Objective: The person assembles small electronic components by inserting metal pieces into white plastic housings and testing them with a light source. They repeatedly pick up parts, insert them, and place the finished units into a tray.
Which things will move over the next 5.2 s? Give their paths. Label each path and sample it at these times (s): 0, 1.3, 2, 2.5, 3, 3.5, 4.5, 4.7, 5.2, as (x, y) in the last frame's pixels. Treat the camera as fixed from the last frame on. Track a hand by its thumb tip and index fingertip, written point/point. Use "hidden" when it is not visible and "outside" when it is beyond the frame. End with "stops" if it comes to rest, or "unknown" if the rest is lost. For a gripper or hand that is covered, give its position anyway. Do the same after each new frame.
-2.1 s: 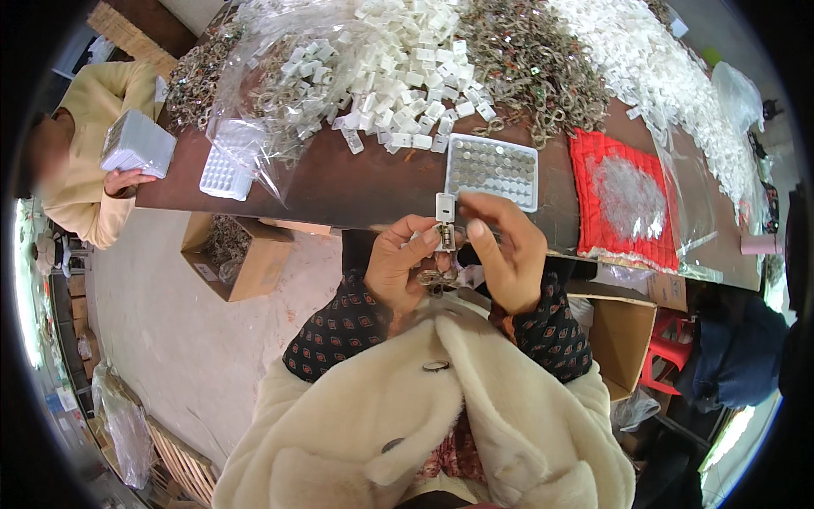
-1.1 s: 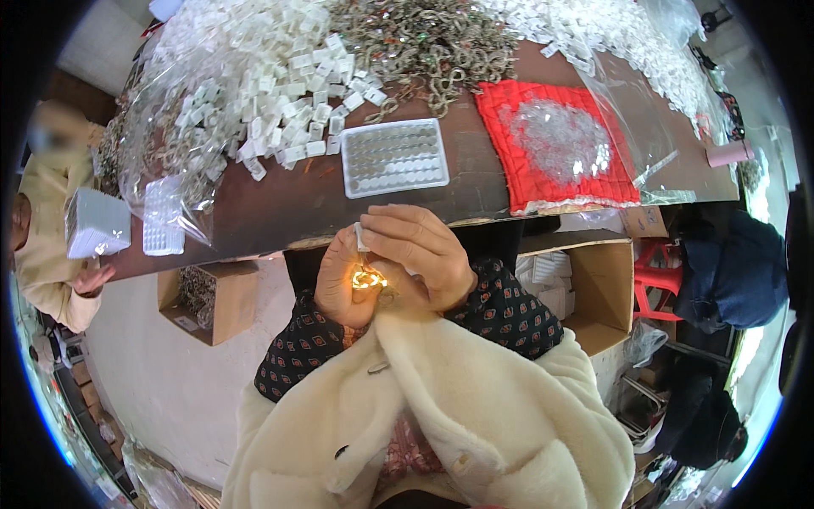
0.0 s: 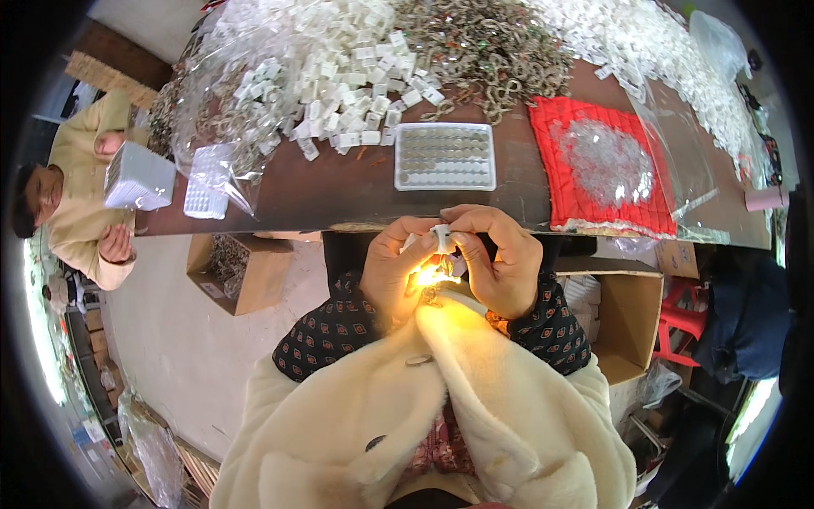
white battery case with coiled LED wire: (440, 244) (277, 171) (389, 193) hidden hidden hidden hidden hidden hidden
clear plastic bag of light units: (238, 99) (238, 99) (238, 99) (238, 99) (228, 103) (223, 90) (240, 114) stops
left hand: (425, 238)/(434, 228) (291, 165)/(290, 150) (379, 215)/(390, 192) (288, 161)/(276, 146) (269, 160)/(256, 144) (251, 148)/(238, 134) (352, 144)/(344, 130) (339, 159)/(329, 145) (366, 207)/(354, 196)
right hand: (467, 232)/(462, 227) (391, 142)/(390, 120) (403, 214)/(394, 170) (390, 131)/(377, 114) (257, 73)/(273, 67) (270, 48)/(274, 50) (482, 76)/(474, 79) (482, 97)/(475, 90) (467, 86)/(458, 81)

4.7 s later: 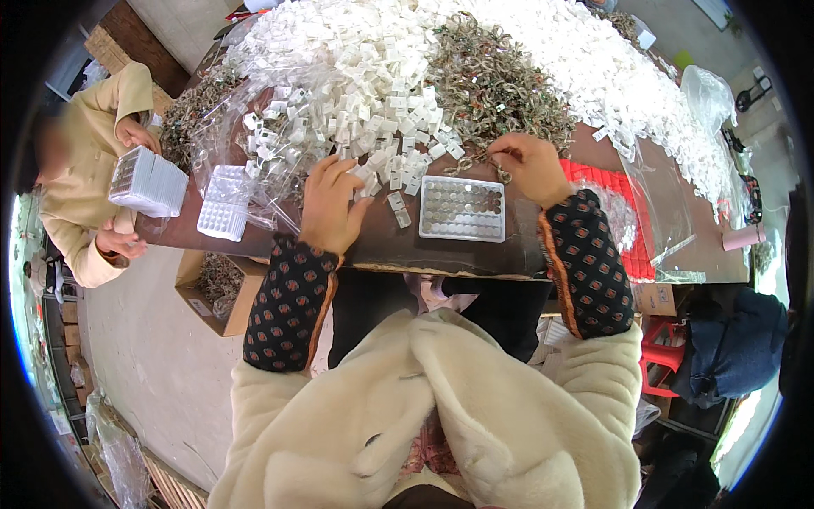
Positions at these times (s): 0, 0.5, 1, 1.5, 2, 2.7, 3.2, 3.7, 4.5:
white hinged plastic housing: hidden (385, 234) (459, 225) (449, 285) (432, 271) (425, 253) (419, 263) (414, 253) (387, 239)
coiled LED wire with circuit board: hidden (483, 155) (519, 190) (470, 276) (456, 292) (462, 269) (440, 281) (431, 292) (414, 281)
left hand: (365, 200)/(358, 186) (391, 249)/(382, 238) (453, 239)/(464, 209) (445, 307)/(450, 272) (435, 290)/(429, 272) (423, 270)/(417, 250) (424, 284)/(417, 269) (417, 281)/(404, 262) (384, 256)/(383, 245)
right hand: (497, 157)/(492, 150) (483, 144)/(476, 138) (527, 194)/(516, 181) (475, 280)/(472, 264) (478, 295)/(472, 280) (469, 274)/(469, 260) (452, 280)/(449, 272) (440, 287)/(437, 276) (469, 256)/(466, 239)

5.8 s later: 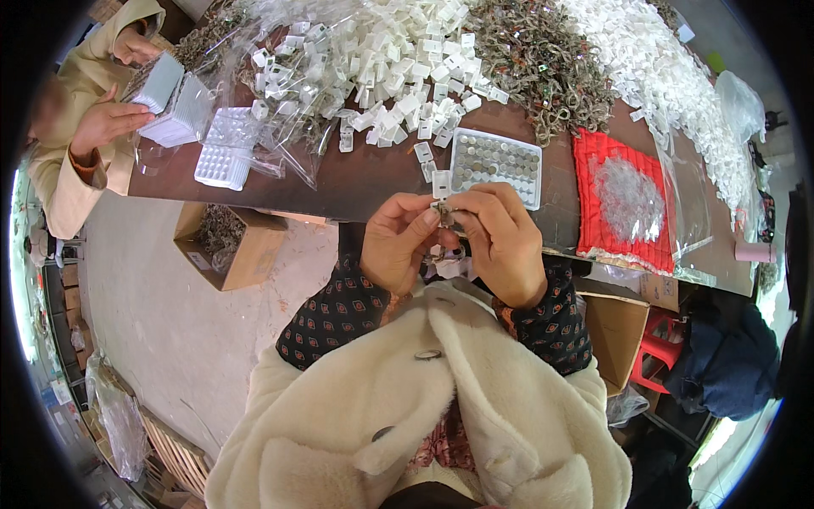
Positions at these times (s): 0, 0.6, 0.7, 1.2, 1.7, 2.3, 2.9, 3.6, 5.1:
white hinged plastic housing: (441, 197) (434, 198) (433, 195) (444, 195) (450, 213) (450, 232) (454, 233) (451, 232) (473, 249)
coiled LED wire with circuit board: (443, 249) (434, 253) (433, 254) (446, 243) (439, 271) (440, 282) (458, 277) (449, 279) (463, 291)
left hand: (429, 216)/(430, 202) (420, 209)/(424, 201) (420, 208)/(422, 200) (430, 211)/(433, 203) (429, 222)/(436, 217) (430, 223)/(453, 212) (439, 225)/(447, 227) (436, 224)/(444, 229) (459, 242)/(465, 236)
right hand: (464, 218)/(456, 204) (482, 184)/(474, 167) (481, 182)/(474, 165) (461, 208)/(457, 200) (471, 213)/(467, 190) (465, 246)/(461, 235) (503, 265)/(503, 238) (549, 218)/(554, 202) (516, 254)/(512, 242)

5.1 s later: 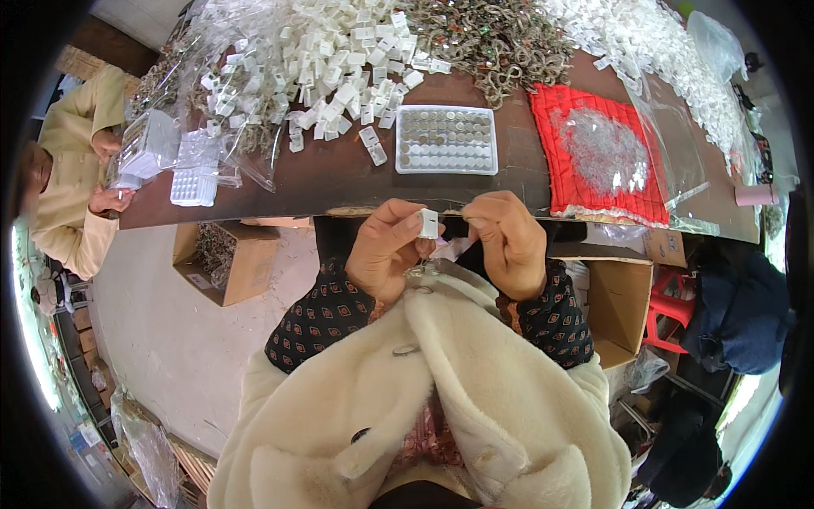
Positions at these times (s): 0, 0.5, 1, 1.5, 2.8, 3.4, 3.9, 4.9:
white hinged plastic housing: (427, 224) (432, 232) (436, 241) (350, 204) hidden hidden (143, 242) (148, 223)
coiled LED wire with circuit board: (424, 268) (403, 258) (385, 249) (368, 240) hidden (253, 253) (211, 236) (168, 217)
white hinged plastic housing: (373, 145) (373, 145) (373, 145) (373, 145) (400, 191) (212, 211) (126, 230) (133, 213)
left hand: (410, 218)/(417, 212) (421, 223)/(422, 218) (432, 234)/(431, 226) (336, 195)/(358, 190) (397, 188)/(408, 178) (213, 230)/(216, 218) (122, 240)/(130, 221) (131, 221)/(138, 212)
right hand: (479, 223)/(468, 210) (444, 243)/(419, 209) (454, 236)/(453, 227) (392, 174)/(391, 157) (417, 202)/(413, 192) (413, 213)/(404, 203) (385, 243)/(376, 239) (378, 245)/(372, 241)

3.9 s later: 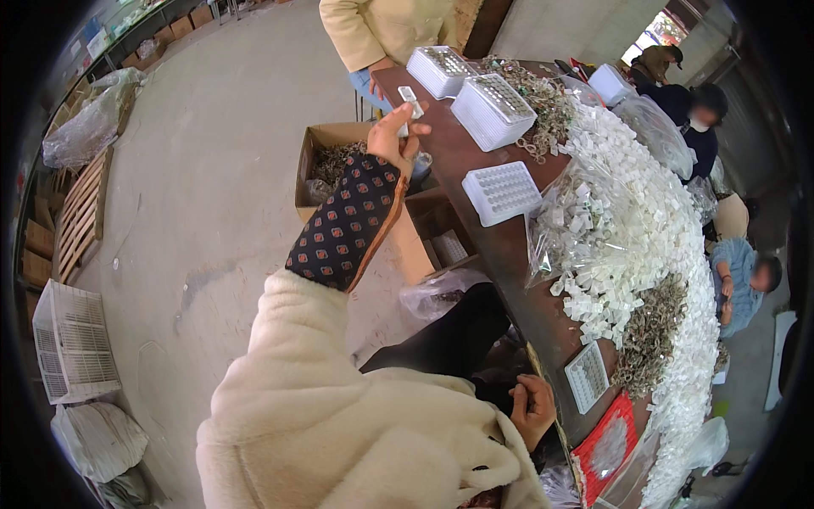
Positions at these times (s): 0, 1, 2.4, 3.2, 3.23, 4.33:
coiled LED wire with circuit board: (465, 240) (419, 146) hidden hidden hidden hidden
white hinged plastic housing: (410, 102) (409, 96) (411, 130) (554, 365) (553, 364) (422, 65)
coiled LED wire with circuit board: hidden hidden hidden (617, 364) (616, 363) (651, 392)
left hand: (405, 102)/(420, 105) (404, 97)/(411, 102) (400, 136)/(413, 145) (549, 363)/(545, 373) (549, 361)/(546, 370) (424, 65)/(429, 69)
right hand: (520, 386)/(521, 380) (509, 380)/(510, 374) (505, 394)/(508, 387) (618, 362)/(626, 359) (619, 361)/(625, 358) (661, 396)/(659, 388)

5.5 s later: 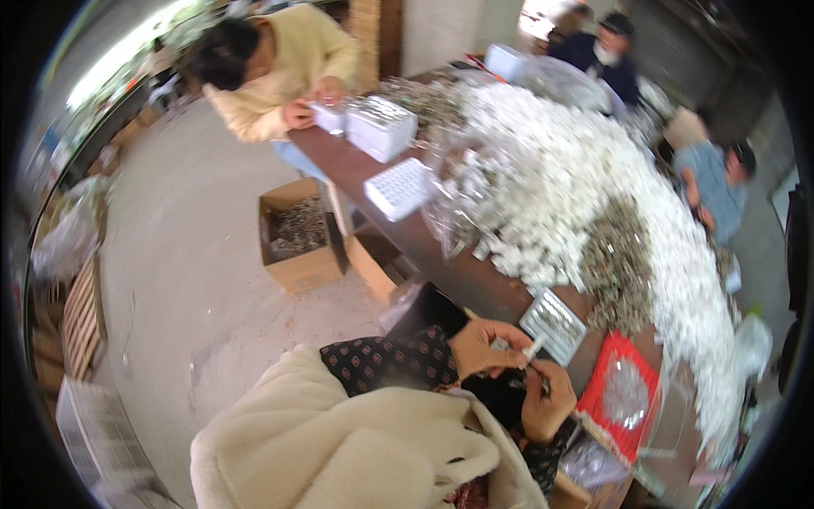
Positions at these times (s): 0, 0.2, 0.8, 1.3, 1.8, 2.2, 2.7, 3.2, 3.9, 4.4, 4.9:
white hinged plastic housing: hidden hidden hidden (492, 337) (488, 342) (485, 339) (500, 343) (489, 337) (482, 322) stops
white hinged plastic housing: (533, 349) (414, 211) (302, 129) (525, 339) (519, 343) (517, 339) (535, 334) (520, 331) (510, 315) stops
coiled LED wire with circuit board: (524, 378) (541, 365) (513, 365) (528, 369) (529, 365) (525, 362) (528, 364) (513, 375) (498, 358) stops
left hand: (522, 356)/(526, 347) (404, 229)/(407, 216) (307, 141)/(310, 140) (515, 351)/(520, 338) (513, 358)/(517, 345) (507, 358)/(505, 346) (526, 349)/(526, 339) (509, 343)/(507, 332) (500, 317)/(502, 314) stops
right hand: (534, 372)/(536, 366) (543, 368)/(547, 362) (519, 363)/(521, 358) (530, 368)/(532, 364) (531, 368)/(535, 363) (525, 366)/(528, 359) (528, 361)/(536, 352) (523, 358)/(536, 361) (545, 337)/(548, 325) (534, 325)/(539, 316) (530, 325)/(535, 316)

